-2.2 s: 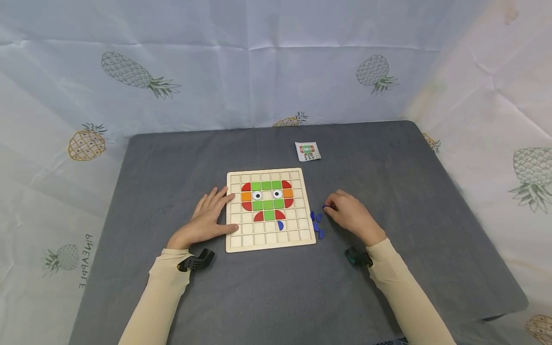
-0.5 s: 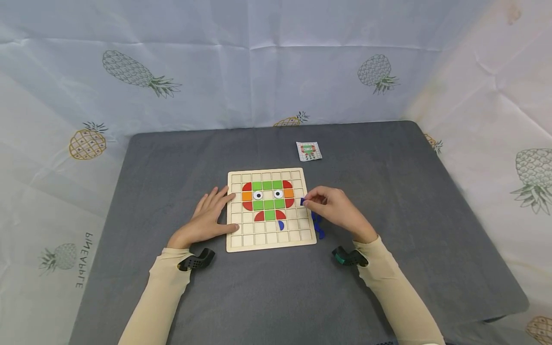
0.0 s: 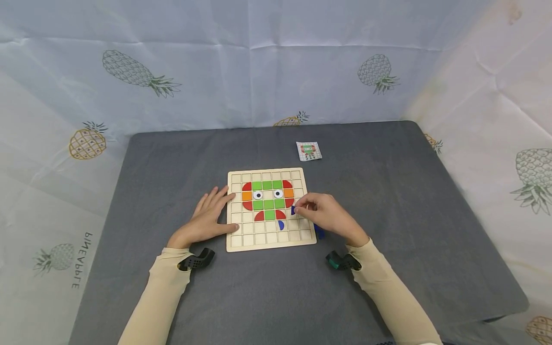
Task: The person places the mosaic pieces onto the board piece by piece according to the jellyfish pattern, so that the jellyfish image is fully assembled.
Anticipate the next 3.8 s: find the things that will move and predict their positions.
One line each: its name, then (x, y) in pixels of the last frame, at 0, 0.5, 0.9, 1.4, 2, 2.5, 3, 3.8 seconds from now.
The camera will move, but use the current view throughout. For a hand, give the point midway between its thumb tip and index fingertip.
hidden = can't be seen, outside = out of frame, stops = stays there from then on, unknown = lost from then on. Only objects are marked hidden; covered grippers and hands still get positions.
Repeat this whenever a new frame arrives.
blue semicircle mosaic piece: (293, 210) (287, 222) (284, 230) (284, 235) stops
right hand: (296, 213) (290, 225) (286, 231) (287, 236) (287, 238) (287, 233) (299, 213) (319, 210)

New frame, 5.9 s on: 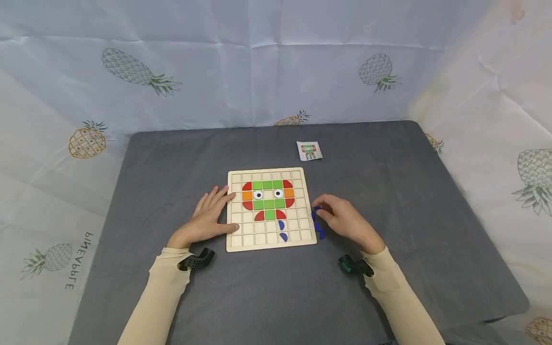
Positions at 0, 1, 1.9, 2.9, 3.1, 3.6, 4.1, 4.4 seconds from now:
blue semicircle mosaic piece: (317, 209) (303, 200) (283, 203) (271, 223) stops
right hand: (315, 212) (301, 203) (282, 206) (268, 221) (268, 223) (268, 225) stops

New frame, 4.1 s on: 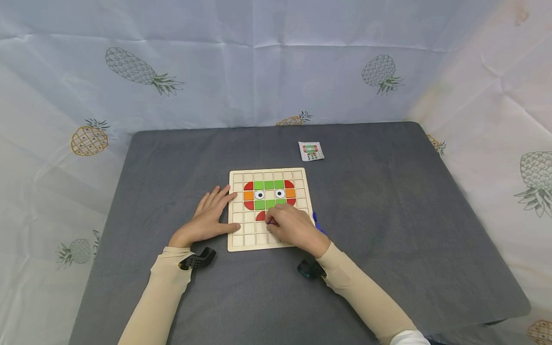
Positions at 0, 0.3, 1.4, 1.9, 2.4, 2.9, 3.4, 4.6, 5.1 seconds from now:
blue semicircle mosaic piece: (315, 217) (315, 217) (315, 217) (315, 217) (315, 217) (315, 213) (314, 212) (303, 208) (281, 224)
right hand: (267, 228) (267, 228) (305, 203) (313, 204) (315, 211) (313, 216) (311, 215) (303, 206) (280, 224)

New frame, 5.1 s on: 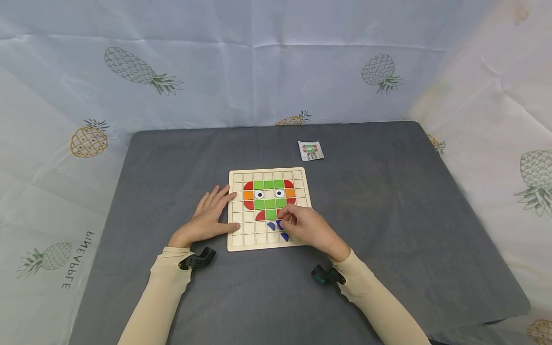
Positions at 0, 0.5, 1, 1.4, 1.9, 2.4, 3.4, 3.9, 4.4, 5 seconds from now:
blue semicircle mosaic piece: (280, 224) (272, 233) (272, 235) stops
right hand: (280, 224) (272, 233) (271, 237) (270, 239) (270, 235) (280, 228) (325, 221) (321, 226) stops

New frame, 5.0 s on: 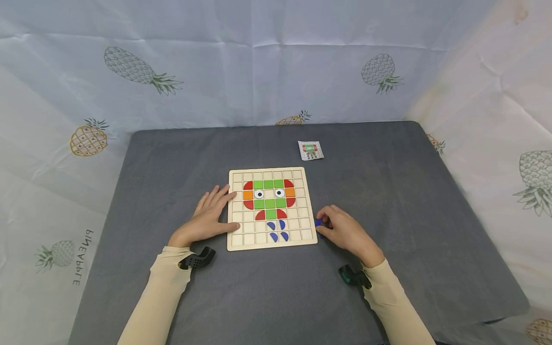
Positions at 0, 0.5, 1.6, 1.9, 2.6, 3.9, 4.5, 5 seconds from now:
blue semicircle mosaic piece: (319, 222) (326, 229) (327, 227) (323, 222) (284, 245) (284, 245) (273, 227) (264, 220)
right hand: (318, 227) (322, 223) (328, 231) (328, 227) (320, 215) (284, 251) (274, 232) (260, 223)

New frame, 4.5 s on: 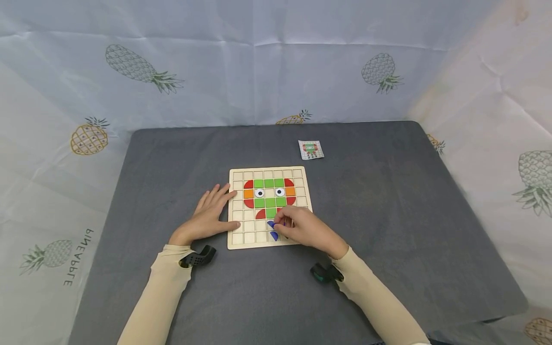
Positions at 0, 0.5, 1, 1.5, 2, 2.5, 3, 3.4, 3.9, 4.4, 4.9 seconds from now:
blue semicircle mosaic piece: (273, 225) (264, 219) (259, 222) stops
blue semicircle mosaic piece: (320, 234) (320, 234) (320, 234) (320, 234) (320, 234) (320, 234) (320, 234) (320, 234) (320, 234) (322, 233) (326, 222)
right hand: (274, 230) (261, 221) (258, 224) (256, 224) (264, 213) (261, 224) (298, 205) (315, 208) (318, 229) (319, 238) (324, 227)

